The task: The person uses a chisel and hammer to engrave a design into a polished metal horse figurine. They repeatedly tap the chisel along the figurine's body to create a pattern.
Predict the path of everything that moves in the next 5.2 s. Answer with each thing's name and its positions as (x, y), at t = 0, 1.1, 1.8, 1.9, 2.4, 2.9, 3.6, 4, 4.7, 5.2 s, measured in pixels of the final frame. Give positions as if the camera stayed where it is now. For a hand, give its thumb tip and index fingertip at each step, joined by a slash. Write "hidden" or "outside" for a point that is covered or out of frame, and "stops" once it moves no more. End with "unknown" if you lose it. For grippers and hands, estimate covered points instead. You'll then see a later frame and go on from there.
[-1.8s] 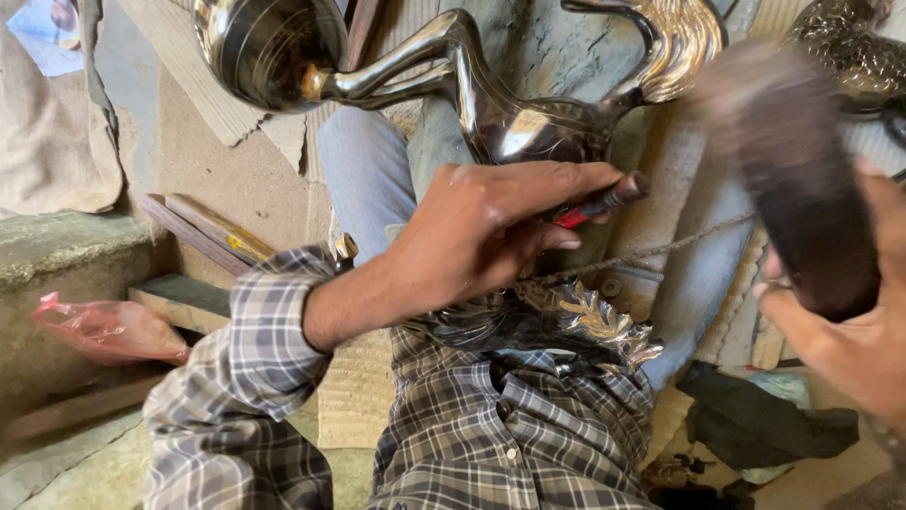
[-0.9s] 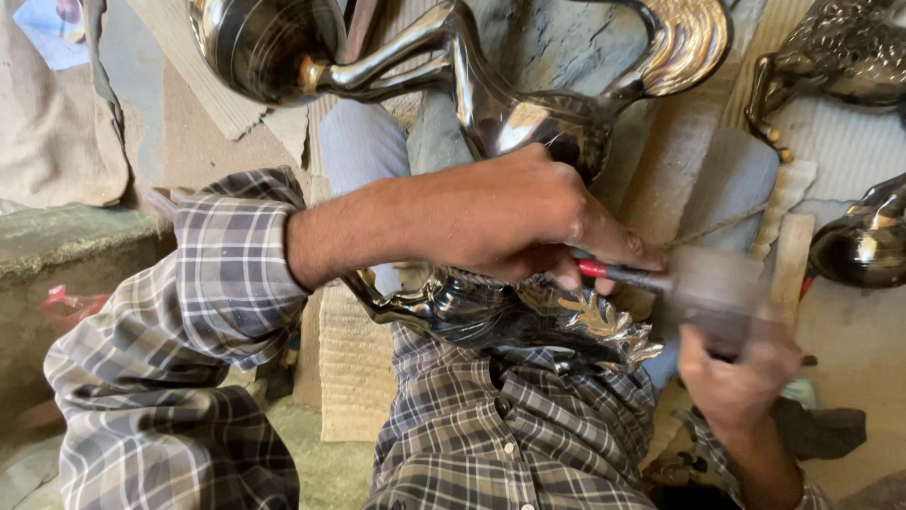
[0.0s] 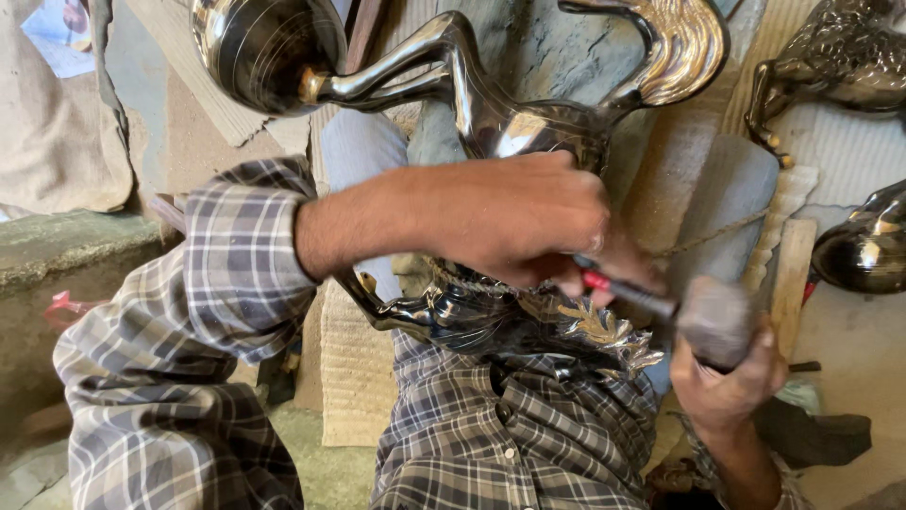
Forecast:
metal chisel with red band: (614, 288) (629, 267) (615, 227) (615, 219) (559, 204) (526, 219) (544, 215) (562, 211) (630, 216) (631, 280)
dark wooden block mallet: (716, 326) (740, 294) (733, 214) (837, 199) (820, 144) (687, 173) (702, 149) (737, 165) (789, 240) (820, 381)
left hand: (585, 285)/(645, 285) (589, 277)/(613, 265) (587, 247)/(651, 192) (572, 235)/(639, 182) (536, 219)/(571, 156) (536, 223)/(523, 177) (548, 223)/(545, 181) (563, 223)/(578, 176) (603, 230)/(677, 194) (613, 281)/(678, 295)
right hand: (687, 324)/(734, 320) (705, 310)/(836, 311) (745, 280)/(828, 229) (748, 272)/(819, 220) (773, 253)/(784, 192) (815, 237)/(788, 131) (826, 247)/(797, 160) (820, 271)/(803, 186) (702, 307)/(799, 247) (719, 325)/(865, 351)

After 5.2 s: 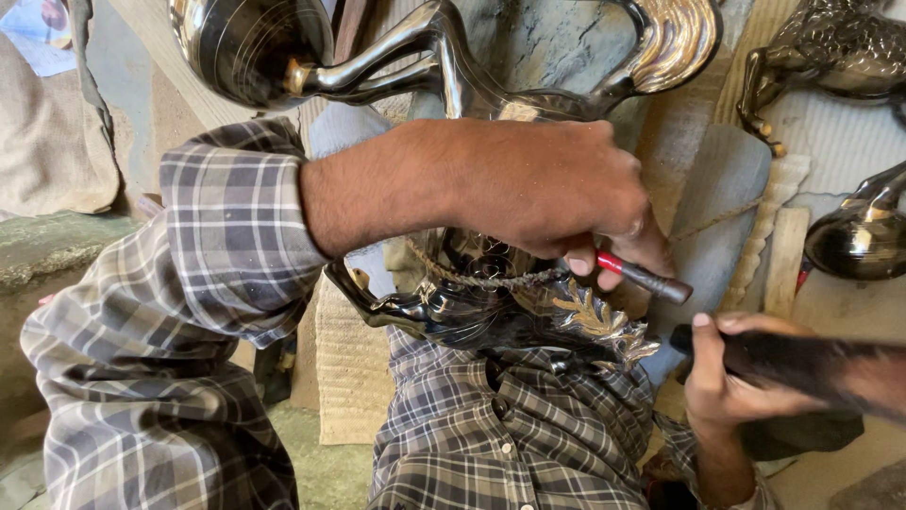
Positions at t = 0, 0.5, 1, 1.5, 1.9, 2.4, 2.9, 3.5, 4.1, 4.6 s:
metal chisel with red band: (626, 271) (630, 264) (620, 193) (529, 178) (537, 185) (517, 205) (602, 187) (629, 239) (612, 278) (622, 252)
dark wooden block mallet: (814, 368) (761, 315) (799, 158) (852, 62) (678, 97) (670, 90) (834, 197) (750, 274) (812, 381) (822, 357)
left hand: (608, 272)/(673, 284) (591, 259)/(609, 257) (572, 217)/(639, 157) (538, 200)/(535, 141) (539, 202)/(539, 150) (524, 217)/(509, 188) (593, 208)/(648, 146) (575, 215)/(635, 227) (583, 276)/(652, 292) (570, 250)/(587, 243)
right hand: (714, 314)/(859, 338) (711, 301)/(834, 311) (749, 256)/(821, 183) (827, 202)/(820, 116) (831, 207)/(778, 131) (796, 210)/(751, 112) (735, 268)/(888, 195) (714, 314)/(852, 327) (695, 304)/(754, 296) (719, 305)/(868, 338)

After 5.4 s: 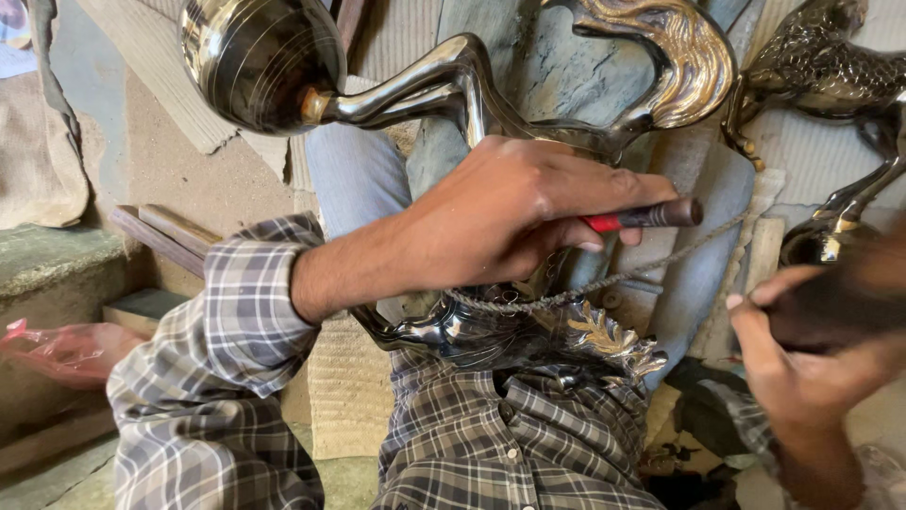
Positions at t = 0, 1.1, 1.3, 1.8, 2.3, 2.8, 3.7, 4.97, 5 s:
metal chisel with red band: (626, 220) (504, 177) (467, 166) (580, 180) (626, 228) (635, 251) (620, 280) (614, 255) (614, 254)
dark wooden block mallet: (847, 305) (709, 145) (844, 285) (858, 366) (825, 380) (824, 416) (838, 426) (811, 320) (846, 318)
left hand: (596, 223)/(676, 193) (529, 195)/(509, 152) (490, 180)/(476, 133) (579, 218)/(618, 140) (604, 234)/(694, 199) (598, 253)/(708, 242) (588, 283)/(692, 293) (581, 238)/(675, 245) (580, 233)/(674, 240)
right hand: (736, 301)/(831, 255) (807, 233)/(792, 178) (761, 257)/(818, 240) (769, 332)/(892, 313) (713, 372)/(828, 365) (758, 392)/outside (728, 355)/(787, 375) (781, 358)/(848, 373) (780, 357)/(844, 370)

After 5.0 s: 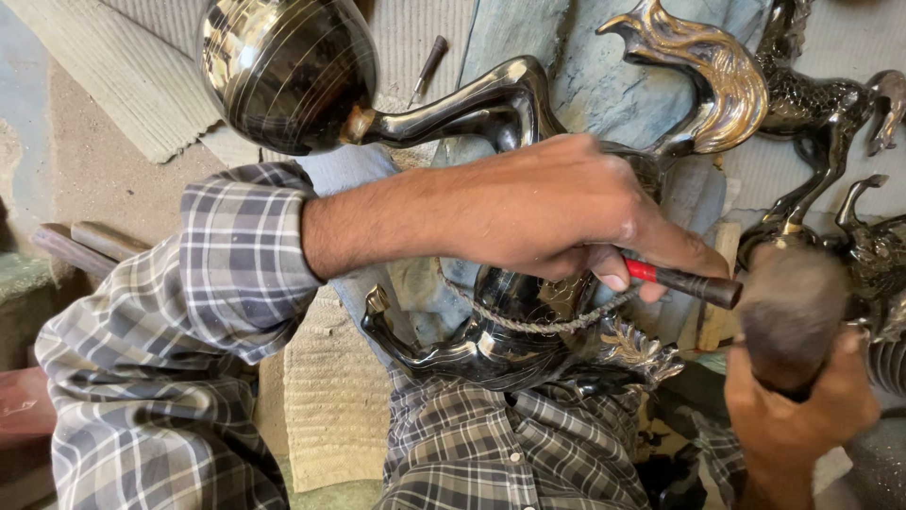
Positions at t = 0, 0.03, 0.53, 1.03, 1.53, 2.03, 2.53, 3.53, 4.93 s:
metal chisel with red band: (660, 275) (659, 274) (658, 234) (630, 201) (586, 179) (573, 179) (640, 218) (543, 167) (588, 181)
dark wooden block mallet: (793, 319) (823, 316) (844, 286) (856, 143) (764, 101) (728, 134) (883, 291) (802, 192) (745, 134)
left hand: (619, 258)/(727, 266) (618, 252)/(726, 262) (615, 243)/(714, 203) (591, 223)/(665, 155) (579, 214)/(592, 130) (582, 212)/(590, 150) (621, 245)/(681, 185) (573, 198)/(548, 120) (589, 218)/(606, 149)
right hand: (767, 354)/(829, 365) (767, 353)/(826, 363) (757, 316)/(799, 309) (780, 289)/(774, 263) (811, 213)/(804, 102) (815, 220)/(792, 108) (805, 283)/(826, 288) (778, 262)/(869, 196) (836, 211)/(810, 104)

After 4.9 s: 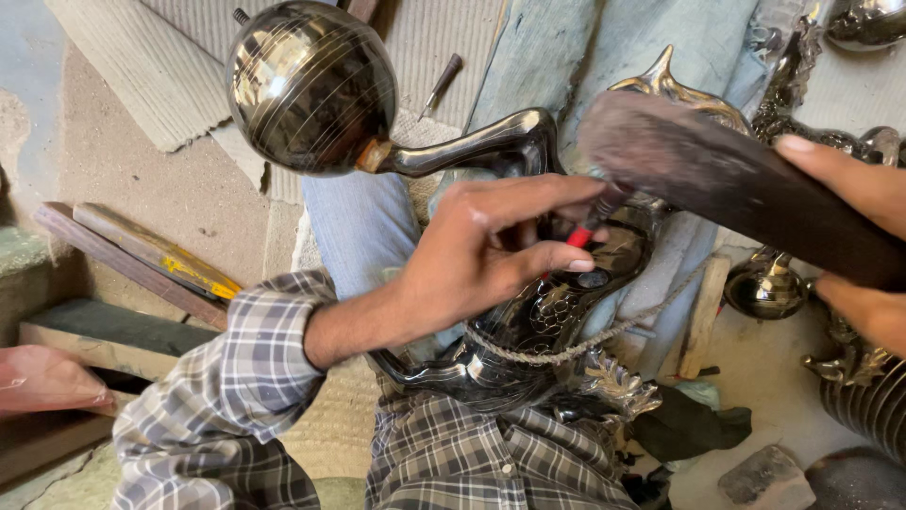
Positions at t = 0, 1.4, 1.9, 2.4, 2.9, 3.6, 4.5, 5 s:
metal chisel with red band: (586, 227) (612, 249) (635, 279) (641, 308) (642, 324) (619, 350) (605, 354) (593, 359)
dark wooden block mallet: (739, 187) (877, 318) (847, 292) (819, 415) (807, 460) (724, 394) (813, 480) (809, 504)
left hand: (583, 261)/(605, 199) (592, 274)/(637, 224) (615, 297)/(674, 260) (623, 316)/(698, 289) (609, 330)/(699, 321) (586, 345)/(684, 372) (572, 353)/(670, 384) (561, 357)/(638, 408)
right hand: (816, 269)/(801, 168) (826, 330)/(836, 333) (752, 344)/(795, 332) (713, 394)/(839, 404) (747, 409)/(830, 435) (708, 400)/(749, 404) (756, 421)/(762, 426) (755, 452)/(752, 410)

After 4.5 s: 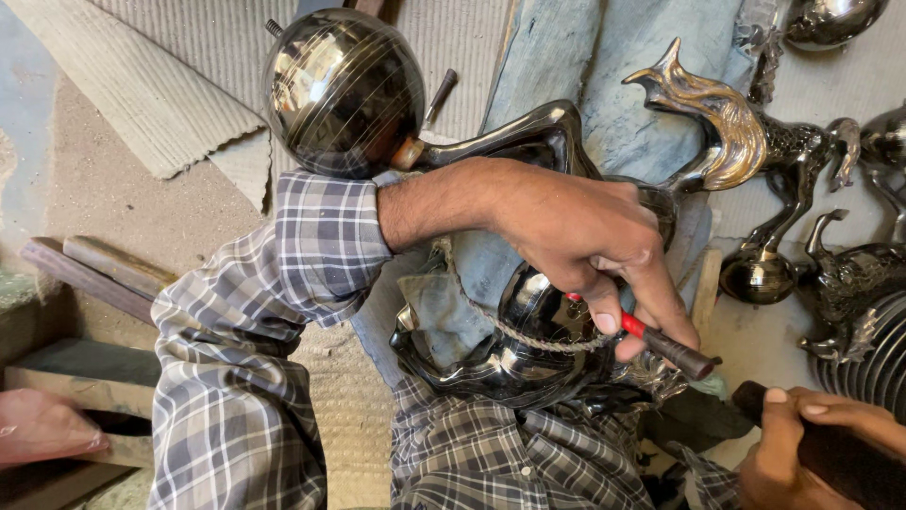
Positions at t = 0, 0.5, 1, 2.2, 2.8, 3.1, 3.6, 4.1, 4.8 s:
metal chisel with red band: (643, 333) (632, 338) (705, 239) (659, 292) (644, 261) (616, 225) (568, 219) (544, 228) (595, 225)
dark wooden block mallet: (835, 450) (836, 474) (841, 388) (844, 418) (775, 262) (782, 152) (806, 90) (806, 58) (761, 121)
left hand: (608, 336)/(711, 354) (598, 340)/(684, 380) (678, 268)/(754, 235) (636, 309)/(732, 279) (623, 270)/(694, 235) (610, 254)/(640, 188) (580, 243)/(565, 165) (569, 248)/(529, 173) (606, 253)/(599, 179)
right hand: (773, 399)/(778, 404) (777, 429)/(767, 389) (750, 373)/(814, 363) (799, 382)/(812, 395) (772, 327)/(793, 321) (769, 267)/(782, 254) (770, 199)/(756, 156) (775, 183)/(723, 112) (779, 226)/(800, 105)

